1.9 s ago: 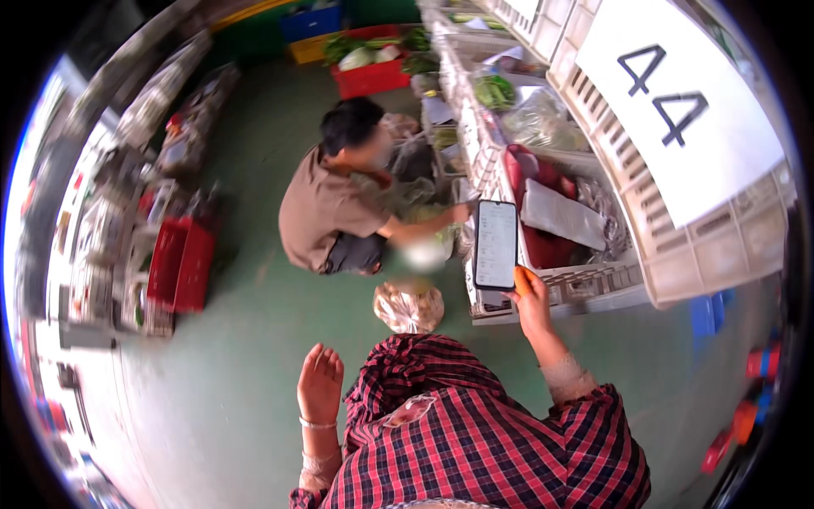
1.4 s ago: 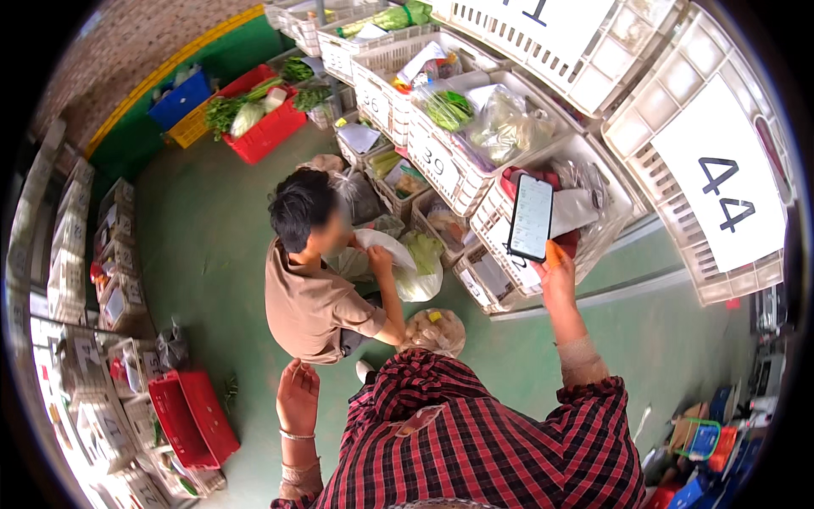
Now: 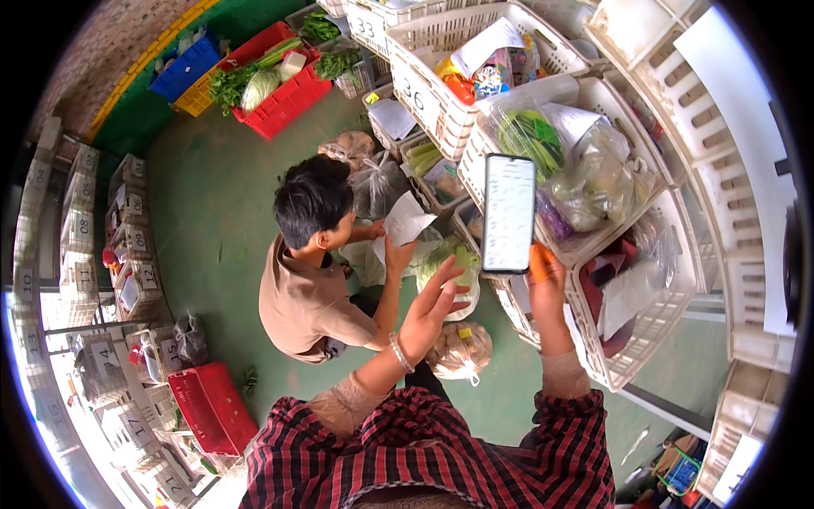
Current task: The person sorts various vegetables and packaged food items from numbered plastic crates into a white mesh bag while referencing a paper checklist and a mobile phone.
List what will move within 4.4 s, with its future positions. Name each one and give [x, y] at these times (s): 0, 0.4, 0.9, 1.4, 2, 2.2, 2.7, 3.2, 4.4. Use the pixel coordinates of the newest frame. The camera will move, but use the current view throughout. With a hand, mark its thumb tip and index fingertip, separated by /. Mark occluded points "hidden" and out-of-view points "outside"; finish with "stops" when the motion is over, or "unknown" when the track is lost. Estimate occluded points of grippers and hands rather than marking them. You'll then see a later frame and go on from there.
black smartphone: [509, 214] [441, 241] [378, 46] [395, 28] [398, 30] [398, 30] hidden hidden hidden
clear box of snow peas: [528, 140] [528, 140] [529, 138] [573, 171] [560, 190] [563, 198] [563, 198] [563, 198] hidden
left hand: [449, 284]/[454, 264] [412, 275]/[434, 268] [362, 70]/[377, 71] [381, 42]/[389, 44] [365, 119]/[377, 120] [344, 197]/[357, 197] [335, 357]/[343, 355] [354, 389]/[360, 389] [463, 318]/[458, 306]
right hand: [533, 253]/[526, 241] [504, 279]/[502, 252] [552, 167]/[540, 165] [596, 207]/[610, 210] [565, 232]/[600, 220] [609, 225]/[643, 220] [471, 363]/[496, 343] [460, 386]/[476, 372] [468, 321]/[464, 305]

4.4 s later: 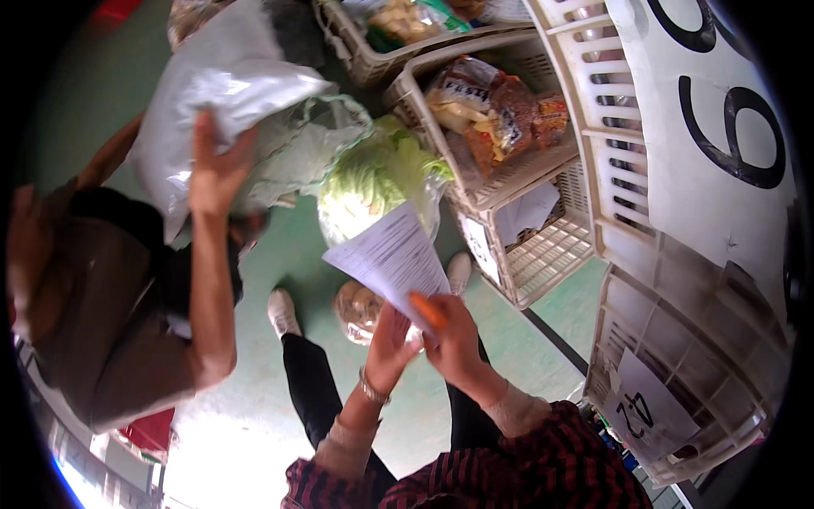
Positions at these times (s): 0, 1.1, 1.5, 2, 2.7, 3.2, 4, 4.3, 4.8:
printed paper checklist: [388, 261] [342, 316] [356, 342] [365, 321] [336, 183] [327, 195] [350, 224] stops
mesh bag with green drawstring: [303, 150] [303, 150] [303, 150] [303, 150] [303, 150] [189, 130] [209, 159] [197, 148] [212, 158]
peanut packet with orange corners: [477, 102] [477, 102] [477, 102] [477, 102] [485, 94] [479, 147] [239, 155] hidden hidden
peanut packet with orange corners: hidden hidden hidden hidden hidden [444, 64] [484, 84] [225, 185] [212, 152]
orange snack packet: hidden hidden hidden hidden [435, 70] [435, 70] [435, 70] [435, 70] [510, 145]
left hand: [420, 338]/[404, 291] [310, 355]/[334, 332] [325, 372]/[339, 358] [323, 337]/[327, 322] [296, 183]/[291, 171] [293, 203]/[294, 199] [301, 247]/[303, 245] [305, 249]/[306, 244] [315, 245]/[311, 244]
right hand: [428, 328]/[421, 298] [532, 292]/[519, 291] [417, 328]/[418, 318] [385, 138]/[401, 124] [474, 119]/[518, 119] [468, 188]/[477, 171] [463, 111]/[495, 99] [335, 169]/[387, 104] [515, 159]/[530, 153]

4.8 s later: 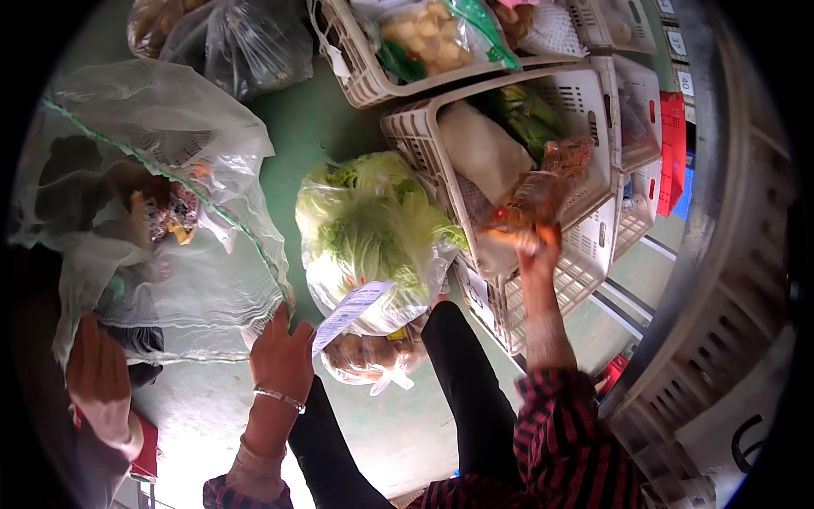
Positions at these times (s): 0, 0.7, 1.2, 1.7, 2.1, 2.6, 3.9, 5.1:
printed paper checklist: [348, 314] [347, 317] [337, 337] [332, 309] [349, 323] [354, 320] [325, 320] [330, 354]
mesh bag with green drawstring: [165, 223] [148, 256] [108, 254] [209, 230] [158, 242] [198, 219] [72, 325] [172, 303]
orange snack packet: [528, 207] [495, 118] [407, 218] [148, 228] [148, 228] hidden hidden hidden
orange snack packet: [568, 158] [568, 158] [568, 158] [558, 148] [544, 173] [157, 224] [157, 224] hidden
bag of green peppers: [524, 117] [524, 117] [524, 117] [524, 117] [524, 117] [549, 130] [507, 284] [167, 230]
bag of white grains: [483, 150] [483, 150] [483, 150] [483, 150] [483, 150] [483, 150] hidden [487, 132]
left hand: [305, 337]/[300, 334] [315, 341]/[308, 336] [310, 345]/[308, 333] [292, 336]/[288, 331] [310, 343]/[303, 341] [311, 344]/[306, 340] [294, 344]/[292, 337] [301, 379]/[295, 380]
right hand: [532, 224]/[543, 209] [469, 116]/[487, 125] [416, 323]/[436, 266] [536, 138]/[584, 142] [568, 208]/[575, 195] [526, 160]/[549, 157] [562, 386]/[590, 354] [467, 178]/[476, 180]

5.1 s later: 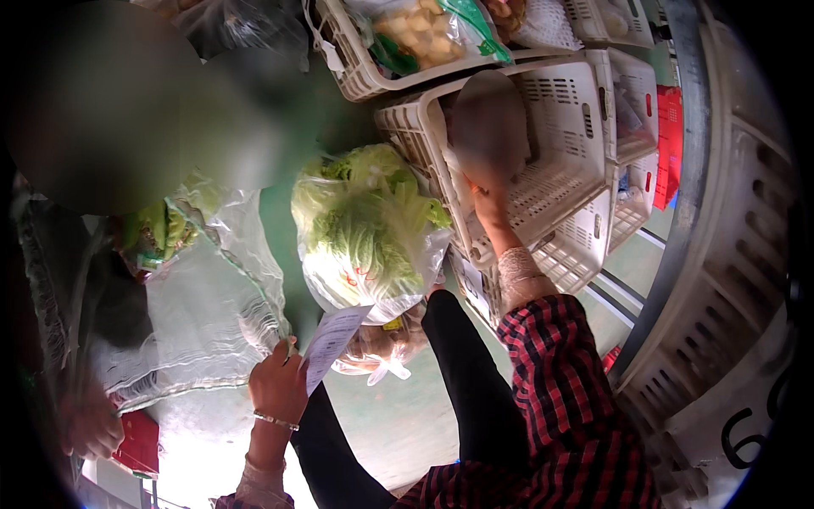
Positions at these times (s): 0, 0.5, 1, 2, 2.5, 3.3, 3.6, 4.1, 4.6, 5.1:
printed paper checklist: [333, 341] [331, 373] [323, 335] [315, 325] [315, 338] [288, 353] [266, 352] [237, 300] hidden hidden
mesh bag with green drawstring: [184, 286] [154, 268] [189, 265] [193, 264] [179, 269] [163, 233] [158, 236] [167, 210] [155, 222] [155, 222]
bag of white grains: [487, 127] [364, 295] [181, 276] [181, 276] [181, 276] [181, 276] [181, 276] hidden hidden hidden
bagged fruit in foam netting: [484, 200] [484, 200] [482, 180] [138, 258] [138, 258] [138, 258] [138, 258] hidden hidden hidden
clear bag of reddish food: hidden hidden [487, 127] [492, 120] [503, 154] [102, 218] [102, 218] [102, 218] hidden hidden
left hand: [304, 365]/[298, 366] [316, 352]/[312, 335] [297, 360]/[291, 353] [293, 348]/[286, 348] [288, 356]/[280, 351] [270, 363]/[253, 338] [252, 368]/[251, 348] [299, 377]/[285, 358] outside/[227, 508] unknown
right hand: [467, 172]/[476, 174] [406, 459]/[413, 427] [481, 190]/[495, 187] [481, 143]/[502, 131] [517, 194]/[527, 190] [107, 313]/[153, 200] [276, 394]/[275, 361] [240, 275]/[227, 256] [390, 431]/[388, 391] [116, 508]/[126, 504]

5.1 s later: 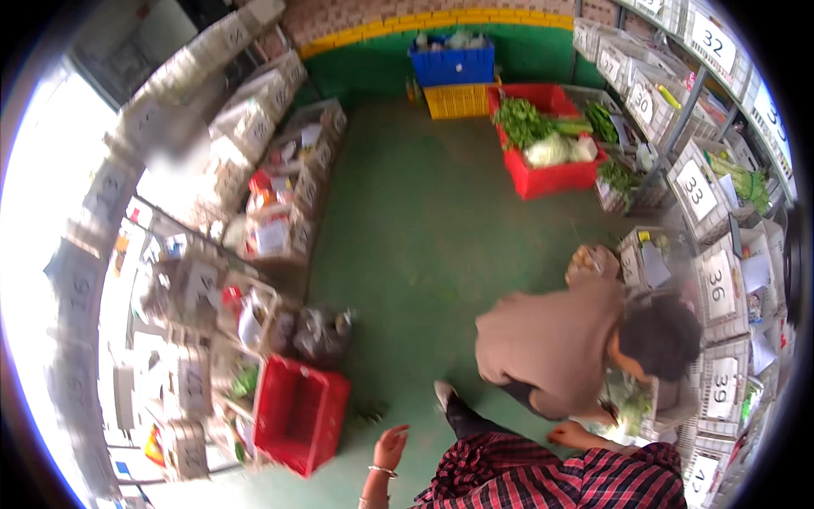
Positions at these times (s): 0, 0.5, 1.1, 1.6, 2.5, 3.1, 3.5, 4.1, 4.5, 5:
white mesh bag with red drawstring: hidden [429, 48] [429, 48] [429, 48] [469, 31] [457, 55] [515, 140] [650, 327] [681, 361] [695, 415]
left hand: [400, 436]/[402, 429] [322, 154]/[326, 176] [423, 41]/[429, 33] [462, 49]/[460, 49] [453, 29]/[456, 29] [536, 38]/[531, 44] [610, 120]/[606, 123] [654, 303]/[647, 321] [663, 384]/[656, 388] [688, 366]/[683, 359]
right hand: [546, 435]/[549, 438] [332, 172]/[331, 191] [418, 27]/[417, 34] [493, 59]/[492, 64] [467, 49]/[479, 57] [430, 57]/[451, 63] [477, 180]/[477, 187] [630, 351]/[621, 353] [688, 372]/[691, 391] [690, 451]/[687, 447]

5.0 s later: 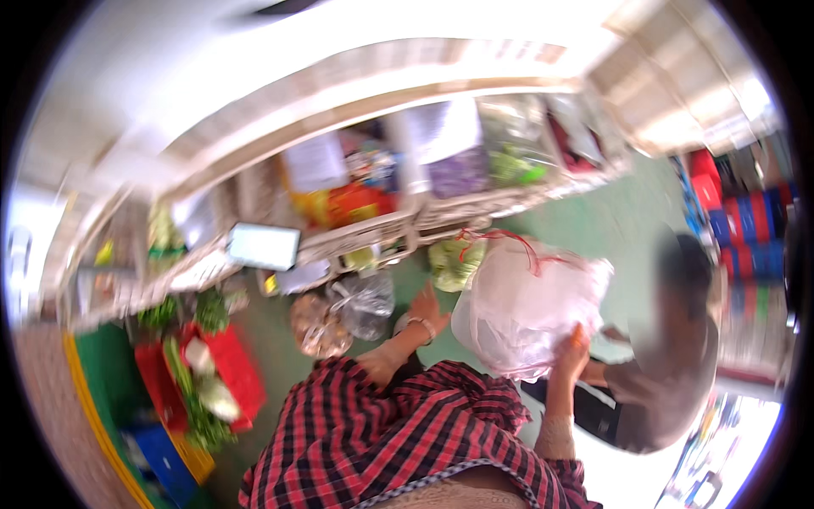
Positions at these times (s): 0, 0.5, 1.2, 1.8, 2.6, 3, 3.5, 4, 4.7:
white mesh bag with red drawstring: [528, 305] [522, 324] [553, 297] [510, 320] [446, 355] [445, 353] [445, 354] [425, 366] [418, 370]
left hand: [457, 302]/[444, 299] [520, 354]/[514, 357] [510, 272]/[508, 276] [428, 282]/[433, 285] [424, 380]/[423, 392] [421, 377]/[422, 389] [421, 377]/[423, 388] [411, 411]/[407, 414] [402, 404]/[400, 404]
right hand: [575, 330]/[568, 328] [545, 328]/[543, 330] [576, 325]/[567, 318] [559, 357]/[548, 353] [485, 397]/[486, 396] [484, 396]/[484, 394] [480, 395]/[482, 393] [457, 401]/[467, 391] [449, 394]/[449, 390]

